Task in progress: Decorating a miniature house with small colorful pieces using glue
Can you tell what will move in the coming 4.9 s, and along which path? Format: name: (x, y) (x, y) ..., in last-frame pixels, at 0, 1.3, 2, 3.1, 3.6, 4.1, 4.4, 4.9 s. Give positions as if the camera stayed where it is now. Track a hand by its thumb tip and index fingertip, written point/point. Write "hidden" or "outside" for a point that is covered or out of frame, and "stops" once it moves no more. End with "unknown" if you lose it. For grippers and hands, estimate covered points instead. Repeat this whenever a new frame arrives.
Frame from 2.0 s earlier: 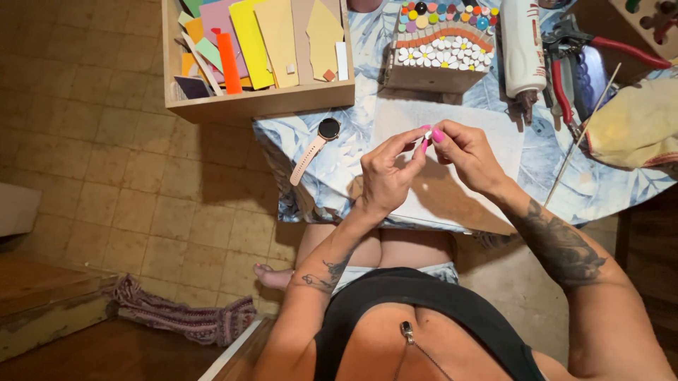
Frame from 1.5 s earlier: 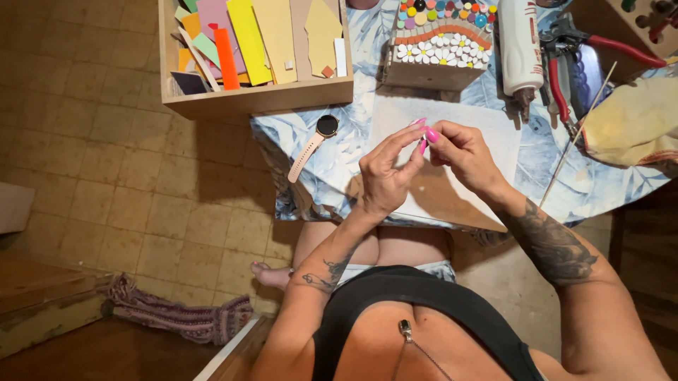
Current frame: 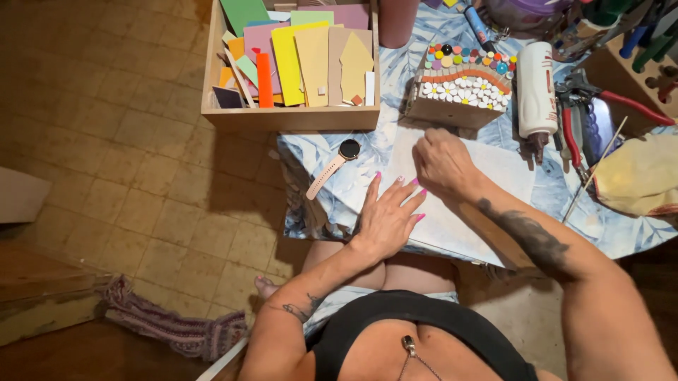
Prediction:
small white mosaic piece: hidden (450, 171) (448, 171) hidden (448, 188) (447, 188) (445, 187) (441, 194)
left hand: (424, 215)/(425, 195) (449, 176)/(454, 163) (445, 178)/(451, 164) (426, 215)/(428, 194) (446, 201)/(451, 180) (443, 196)/(451, 178) (442, 194)/(449, 179) (442, 200)/(452, 182)
right hand: (417, 153)/(428, 155) (455, 165)/(454, 182) (448, 170)/(450, 188) (494, 217)/(493, 209) (450, 192)/(454, 203) (450, 186)/(455, 202) (453, 184)/(457, 201) (447, 187)/(449, 199)

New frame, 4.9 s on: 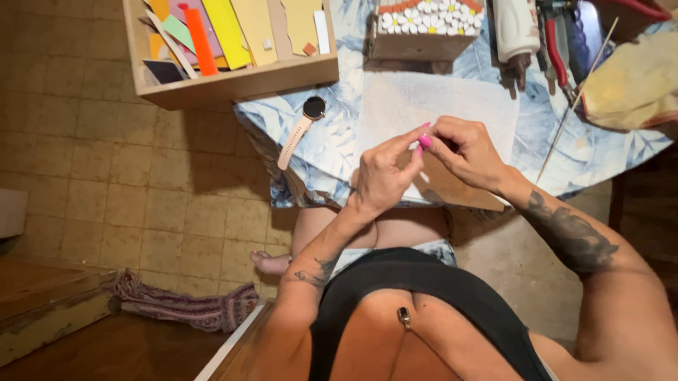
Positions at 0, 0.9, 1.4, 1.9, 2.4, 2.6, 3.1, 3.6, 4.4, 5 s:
small white mosaic piece: (416, 145) (429, 142) (415, 133) (454, 119) (456, 126) (456, 125) (457, 125) (458, 127) (464, 69) (453, 38)
white glue bottle with dark nozzle: (516, 29) (516, 29) (517, 5) (626, 35) (607, 56) (606, 58) (608, 73) (605, 86) (512, 7) outside
left hand: (418, 152)/(426, 130) (427, 148)/(428, 142) (416, 141)/(413, 129) (453, 125)/(449, 117) (454, 132)/(451, 123) (456, 132)/(451, 124) (458, 132)/(452, 125) (457, 133)/(456, 129) (431, 68)/(452, 66) (449, 55)/(463, 49)
right hand: (421, 137)/(426, 149) (473, 109)/(479, 86) (504, 32)/(533, 21) (616, 71)/outside (568, 96)/(633, 49) (567, 101)/(644, 44) (566, 117)/(643, 45) (561, 101)/(610, 49) (513, 4)/outside (455, 37)/(454, 32)

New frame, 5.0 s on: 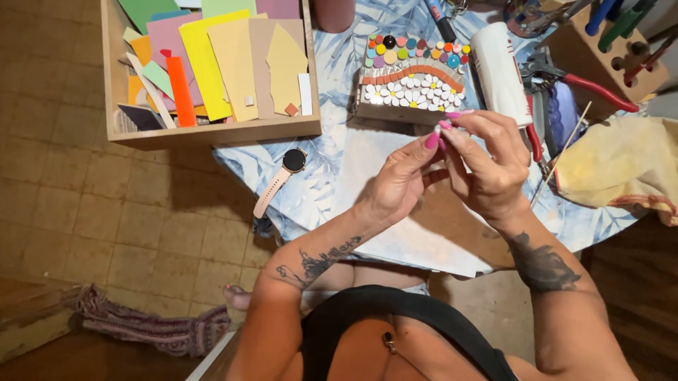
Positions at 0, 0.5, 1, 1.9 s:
small white mosaic piece: (439, 128) (451, 94) (410, 67) (424, 65)
left hand: (435, 139)/(448, 134) (447, 158)/(462, 142) (440, 194)/(439, 173) (439, 185)/(429, 171)
right hand: (440, 134)/(440, 129) (456, 96)/(457, 92) (418, 66)/(414, 60) (429, 65)/(425, 57)

